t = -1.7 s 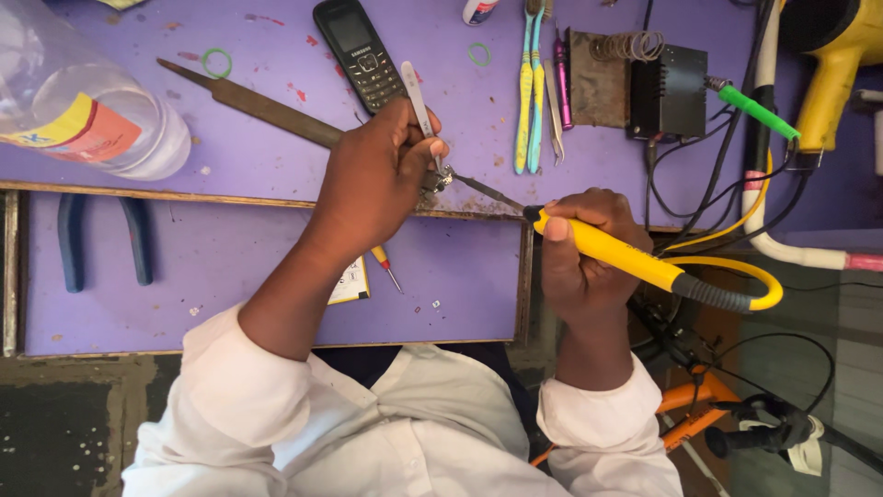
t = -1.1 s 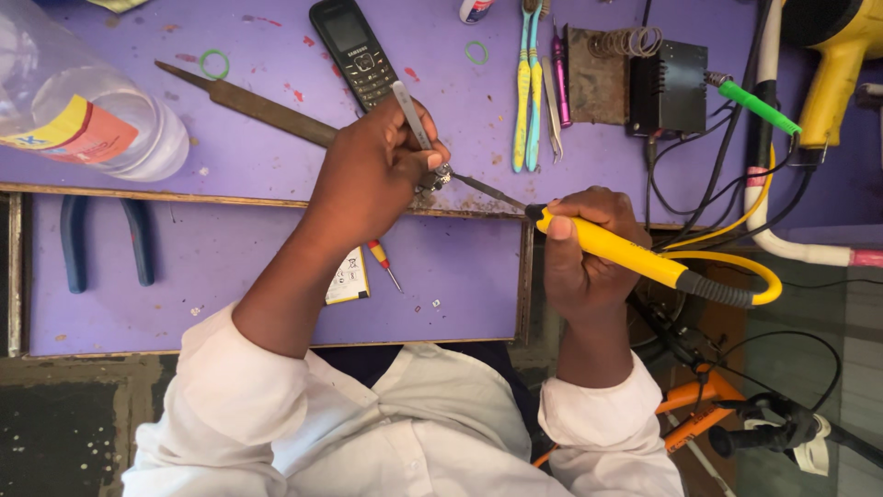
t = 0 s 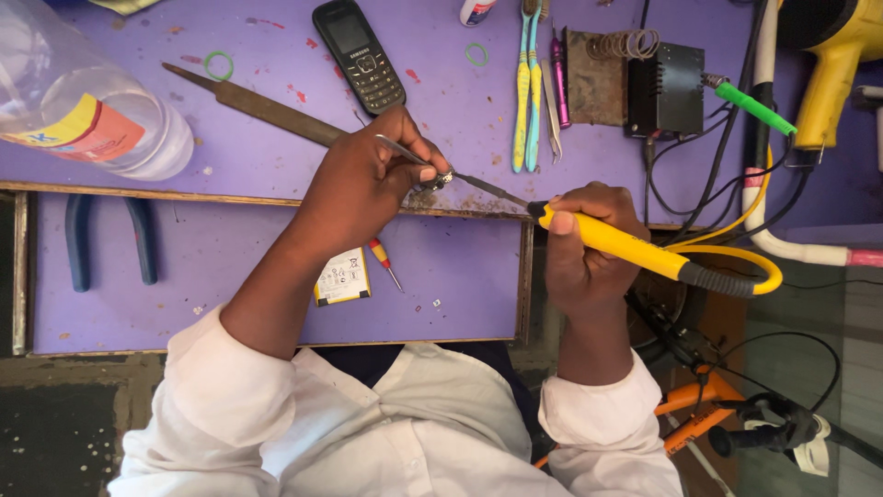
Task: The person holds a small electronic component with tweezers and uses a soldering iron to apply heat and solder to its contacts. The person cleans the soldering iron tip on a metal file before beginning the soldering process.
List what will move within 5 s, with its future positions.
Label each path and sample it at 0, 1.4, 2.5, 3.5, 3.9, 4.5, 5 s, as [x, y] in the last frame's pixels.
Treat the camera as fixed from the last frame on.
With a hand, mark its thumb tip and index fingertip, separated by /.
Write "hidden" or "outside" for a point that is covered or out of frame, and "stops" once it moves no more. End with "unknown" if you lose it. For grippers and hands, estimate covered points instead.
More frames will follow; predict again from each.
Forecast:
yellow soldering iron: [613, 240] [618, 230] [612, 224] [605, 195] [606, 198] [621, 196] [609, 203]
metal tweezers: [410, 155] [410, 159] [410, 158] [410, 173] [410, 181] [410, 168] [407, 166]
left hand: [427, 169]/[424, 159] [424, 172]/[419, 162] [421, 173]/[419, 164] [414, 182]/[415, 175] [412, 192]/[418, 183] [413, 178]/[418, 170] [418, 177]/[417, 169]
right hand: [557, 214]/[563, 207] [554, 217]/[566, 199] [550, 215]/[560, 195] [540, 189]/[551, 177] [542, 189]/[555, 179] [561, 181]/[573, 172] [548, 185]/[562, 178]

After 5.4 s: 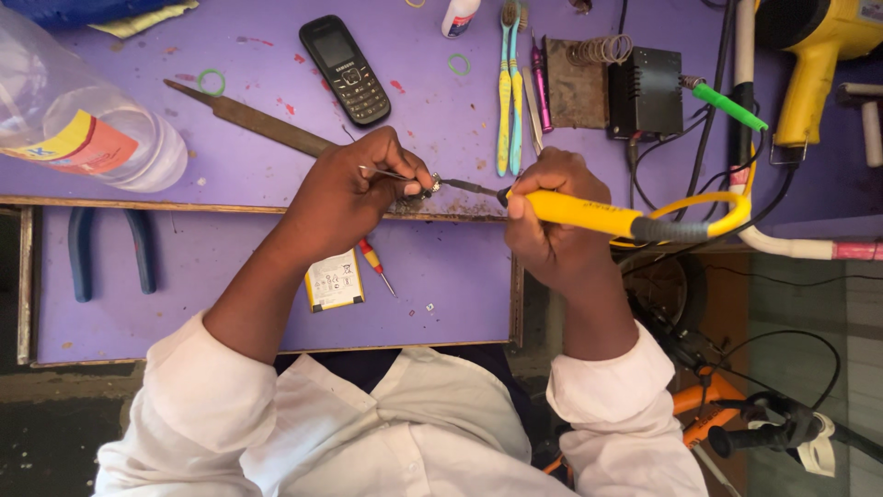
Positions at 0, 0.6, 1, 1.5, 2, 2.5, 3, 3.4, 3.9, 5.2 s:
yellow soldering iron: [570, 211] [581, 219] [578, 273] [560, 297] [538, 317] [561, 331] [558, 326] [548, 324] [567, 307] [548, 312]
metal tweezers: [393, 175] [395, 172] [396, 164] [398, 162] [397, 170] [399, 160] [401, 154] [400, 153] [401, 159] [401, 137]
left hand: [403, 185]/[402, 178] [401, 185]/[403, 178] [411, 182]/[408, 172] [415, 179]/[412, 169] [413, 184]/[405, 178] [413, 182]/[413, 167] [414, 182]/[414, 164] [416, 182]/[415, 165] [415, 181]/[417, 167] [415, 167]/[415, 145]
right hand: [511, 196]/[528, 187] [520, 200]/[536, 194] [522, 244]/[539, 231] [514, 273]/[536, 254] [496, 290]/[513, 274] [526, 311]/[550, 289] [520, 308]/[539, 282] [513, 304]/[529, 278] [536, 283]/[553, 262] [510, 288]/[520, 269]

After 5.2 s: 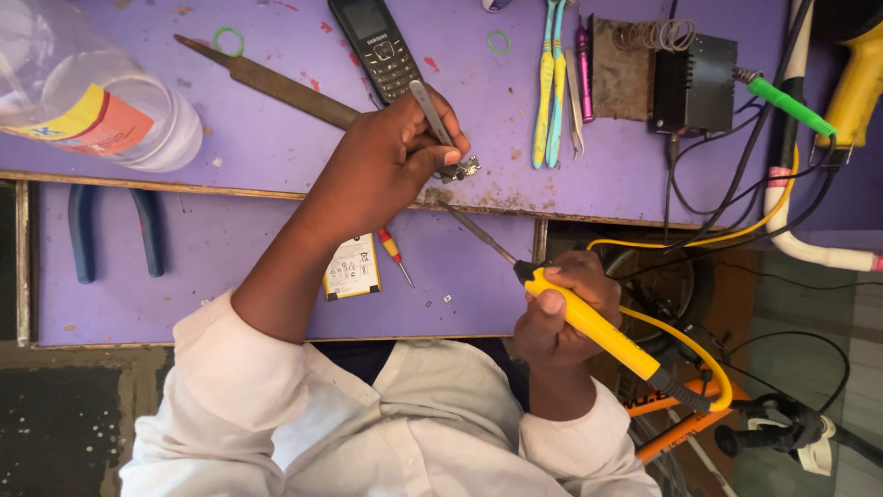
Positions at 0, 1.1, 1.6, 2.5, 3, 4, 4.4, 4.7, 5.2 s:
yellow soldering iron: [586, 320] [634, 297] [627, 289] [624, 274] [627, 267] [647, 215] [634, 230] [644, 224] [644, 225]
metal tweezers: [436, 123] [437, 122] [439, 115] [440, 126] [444, 118] [444, 138] [442, 146] [444, 124] [440, 130]
left hand: [448, 156]/[451, 133] [461, 156]/[450, 133] [460, 150]/[451, 133] [456, 152]/[453, 139] [460, 151]/[453, 135] [455, 162]/[457, 154] [453, 166]/[452, 158] [460, 153]/[458, 142] [456, 158]/[455, 147]
right hand: [548, 293]/[556, 272] [606, 267]/[612, 249] [595, 263]/[604, 241] [582, 248]/[589, 231] [583, 243]/[589, 223] [587, 197]/[595, 180] [569, 212]/[581, 193] [583, 208]/[595, 191] [580, 207]/[594, 190]

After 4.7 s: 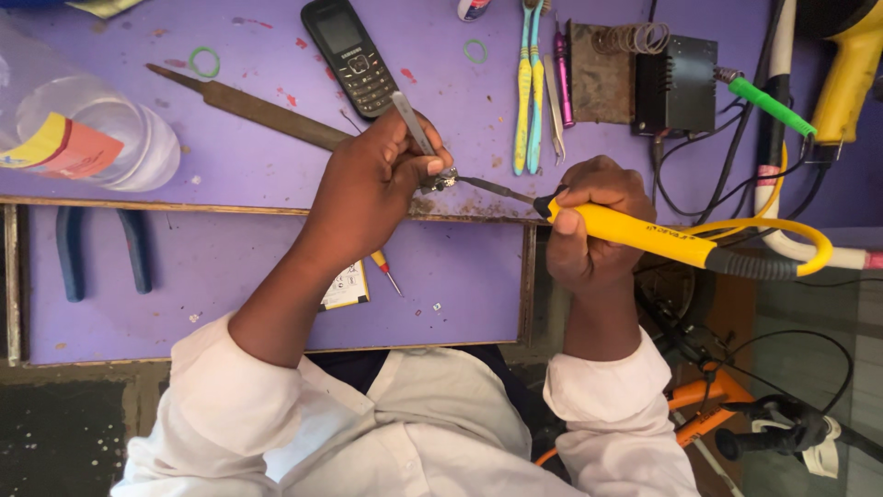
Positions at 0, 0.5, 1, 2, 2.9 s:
yellow soldering iron: [621, 229] [621, 230] [621, 219] [614, 212] [623, 223]
left hand: [437, 163]/[434, 152] [434, 167]/[432, 156] [433, 168]/[431, 157] [431, 171]/[430, 159] [446, 146]/[427, 135]
right hand: [558, 215]/[573, 197] [555, 214]/[571, 196] [562, 199]/[575, 187] [547, 189]/[562, 183] [568, 203]/[578, 189]

